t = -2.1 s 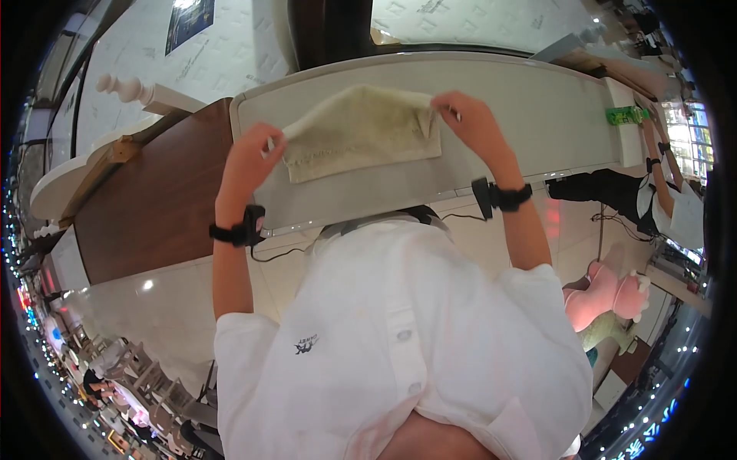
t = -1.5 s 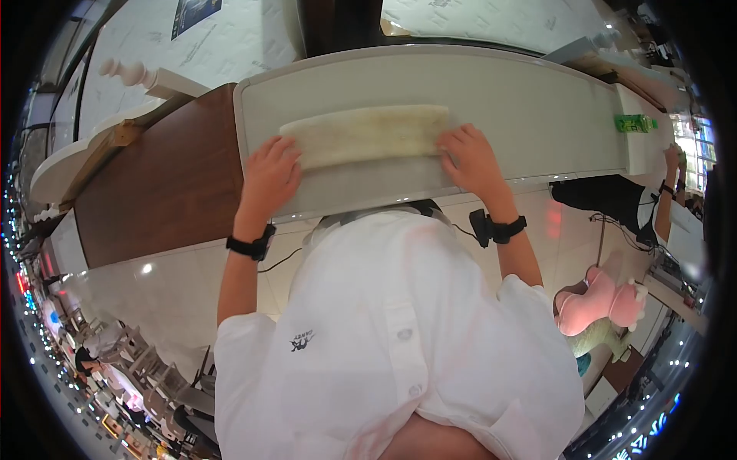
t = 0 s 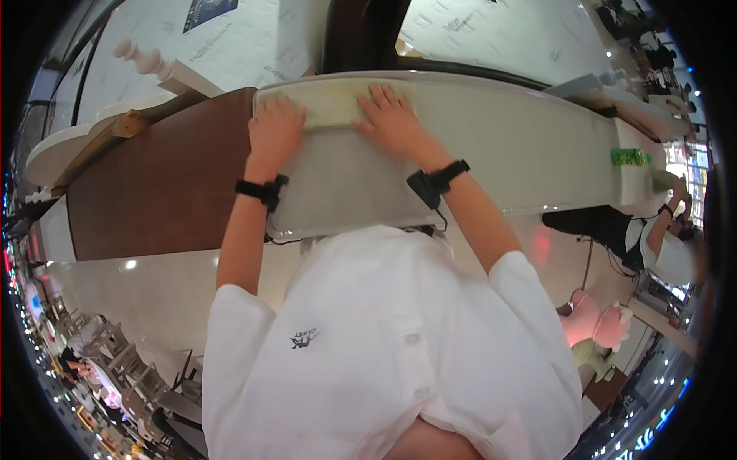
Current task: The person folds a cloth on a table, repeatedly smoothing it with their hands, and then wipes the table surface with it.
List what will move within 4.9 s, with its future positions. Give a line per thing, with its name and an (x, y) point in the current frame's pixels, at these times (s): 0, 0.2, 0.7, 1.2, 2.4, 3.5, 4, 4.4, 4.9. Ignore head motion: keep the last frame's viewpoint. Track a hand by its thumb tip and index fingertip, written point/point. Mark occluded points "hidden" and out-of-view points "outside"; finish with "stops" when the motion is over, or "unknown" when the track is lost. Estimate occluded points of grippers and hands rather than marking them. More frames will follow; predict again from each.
pale yellow cloth: (332, 103) (336, 115) (326, 111) (341, 187) (393, 197) (437, 186) (447, 107) (465, 188) (479, 98)
left hand: (301, 114)/(285, 104) (302, 133)/(285, 122) (290, 118)/(276, 102) (297, 198)/(284, 187) (350, 215)/(341, 195) (395, 203)/(396, 175) (404, 122)/(406, 100) (429, 205)/(425, 178) (455, 121)/(441, 92)
right hand: (360, 123)/(362, 96) (367, 140)/(365, 112) (363, 138)/(362, 112) (391, 202)/(382, 186) (428, 217)/(426, 191) (470, 199)/(475, 173) (474, 123)/(477, 100) (493, 210)/(499, 185) (496, 111)/(504, 92)

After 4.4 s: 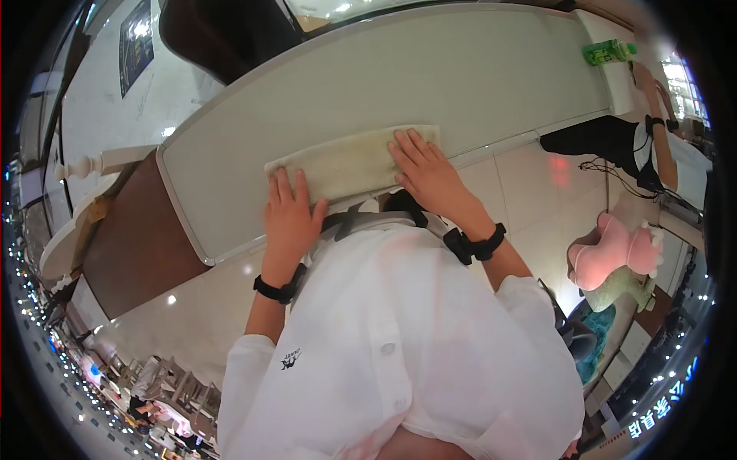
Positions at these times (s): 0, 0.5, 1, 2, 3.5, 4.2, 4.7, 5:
pale yellow cloth: (350, 164) (349, 50) (378, 166) (437, 105) (317, 163) (380, 122) (199, 213) (266, 144)
left hand: (316, 196)/(301, 171) (327, 90)/(302, 67) (358, 202)/(333, 176) (445, 137)/(404, 107) (301, 189)/(270, 183) (383, 192)/(378, 167) (223, 245)/(211, 240) (261, 184)/(247, 177)
right hand: (401, 176)/(395, 145) (377, 54)/(384, 27) (411, 182)/(425, 147) (470, 127)/(471, 97) (363, 172)/(351, 143) (402, 118)/(411, 91) (235, 225)/(218, 209) (318, 157)/(310, 132)

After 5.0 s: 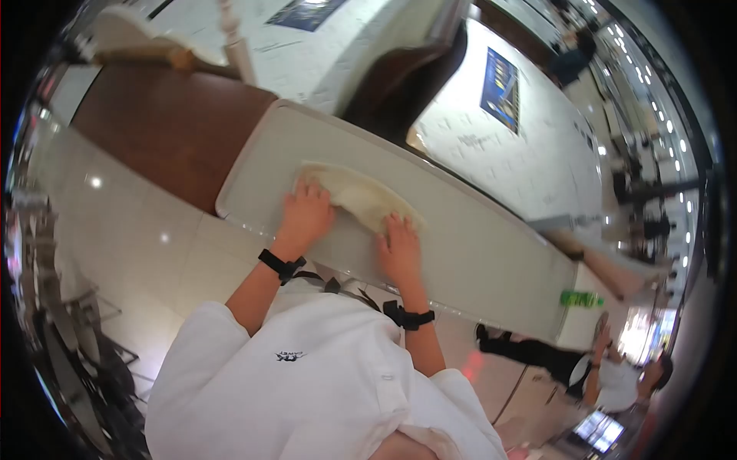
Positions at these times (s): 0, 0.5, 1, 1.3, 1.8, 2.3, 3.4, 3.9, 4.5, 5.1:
pale yellow cloth: (360, 194) (468, 293) (381, 223) (284, 192) (300, 175) (468, 282) (256, 179) (320, 189) (471, 281) (424, 239)
left hand: (328, 212)/(322, 196) (427, 306)/(437, 297) (357, 259)/(356, 250) (264, 224)/(260, 221) (306, 238)/(302, 206) (433, 322)/(454, 304) (273, 237)/(264, 207) (321, 258)/(316, 222) (438, 325)/(456, 302) (398, 295)/(412, 267)
right hand: (381, 236)/(390, 217) (483, 304)/(492, 303) (399, 197)/(426, 187) (285, 160)/(310, 137) (300, 162)/(314, 138) (480, 271)/(498, 266) (252, 141)/(272, 118) (322, 153)/(342, 135) (490, 262)/(509, 260) (442, 203)/(462, 197)

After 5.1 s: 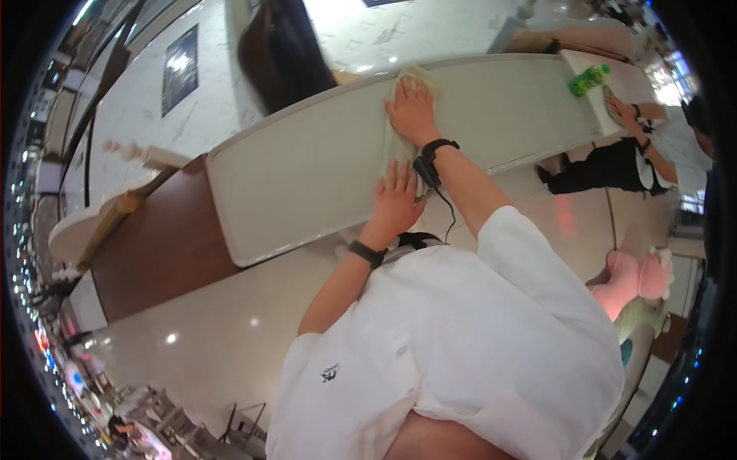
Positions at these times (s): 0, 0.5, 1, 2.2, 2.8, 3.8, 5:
pale yellow cloth: (401, 140) (254, 209) (256, 205) (513, 141) (396, 140) (233, 219) (512, 139)
left hand: (422, 202)/(411, 170) (290, 242)/(269, 228) (303, 239)/(273, 225) (502, 191)/(508, 161) (423, 198)/(419, 173) (276, 253)/(259, 247) (501, 195)/(501, 163)
right hand: (389, 100)/(400, 81) (224, 185)/(227, 157) (233, 177)/(236, 152) (527, 118)/(545, 117) (369, 100)/(378, 76) (207, 192)/(209, 165) (525, 112)/(538, 105)

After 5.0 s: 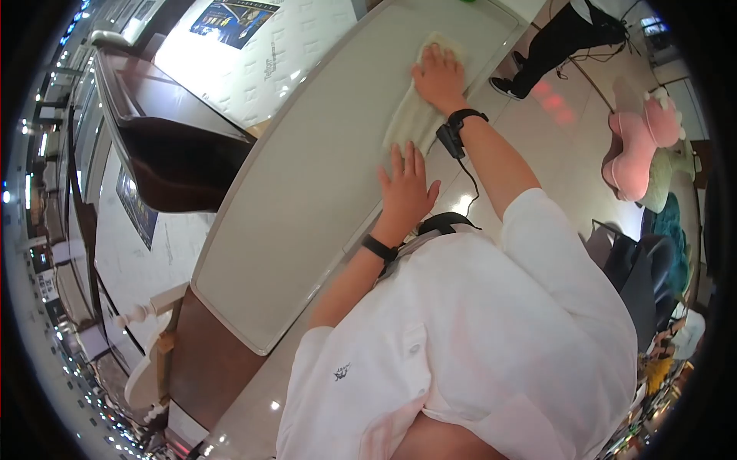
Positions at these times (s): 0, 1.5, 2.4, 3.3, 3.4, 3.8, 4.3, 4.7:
pale yellow cloth: (417, 110) (240, 320) (267, 243) (414, 123) (409, 123) (340, 162) (266, 269) (239, 317)
left hand: (435, 183)/(415, 150) (281, 330)/(267, 331) (321, 278)/(290, 271) (419, 188)/(405, 166) (411, 189)/(401, 169) (369, 223)/(354, 205) (311, 300)/(300, 296) (268, 343)/(264, 341)
right hand: (417, 67)/(429, 47) (207, 309)/(194, 290) (238, 219)/(231, 193) (416, 79)/(436, 61) (414, 79)/(437, 63) (322, 114)/(335, 85) (230, 248)/(220, 223) (210, 302)/(198, 281)

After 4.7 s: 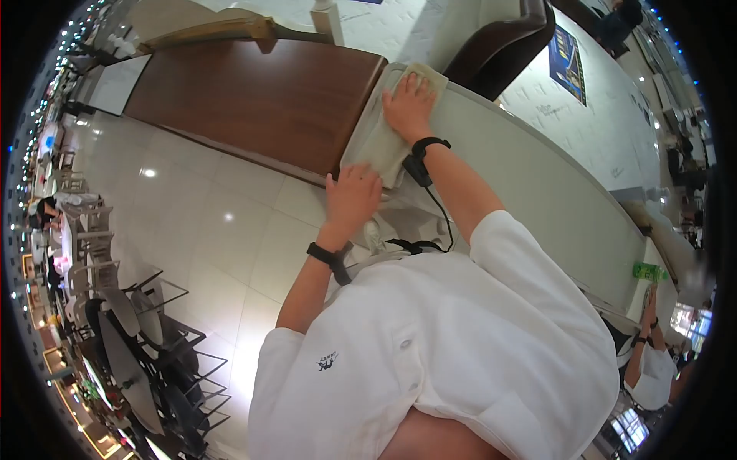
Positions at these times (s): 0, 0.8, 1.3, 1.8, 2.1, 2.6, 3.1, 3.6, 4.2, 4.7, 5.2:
pale yellow cloth: (389, 136) (446, 150) (551, 215) (583, 270) (583, 263) (561, 215) (513, 164) (482, 150) (535, 201) (569, 273) (570, 268)
left hand: (377, 184)/(373, 177) (439, 212)/(433, 203) (525, 256)/(528, 244) (559, 286)/(568, 275) (552, 279)/(564, 271) (540, 263)/(546, 253) (511, 220)/(508, 214) (478, 201)/(476, 194) (514, 246)/(518, 233) (533, 296)/(544, 287) (535, 285)/(545, 281)
right hand: (386, 91)/(407, 75) (445, 110)/(462, 97) (565, 184)/(578, 181) (599, 261)/(608, 268) (600, 252)/(609, 261) (565, 178)/(578, 170) (503, 120)/(513, 102) (476, 103)/(485, 86) (541, 161)/(554, 150) (589, 255)/(600, 256) (589, 252)/(599, 261)

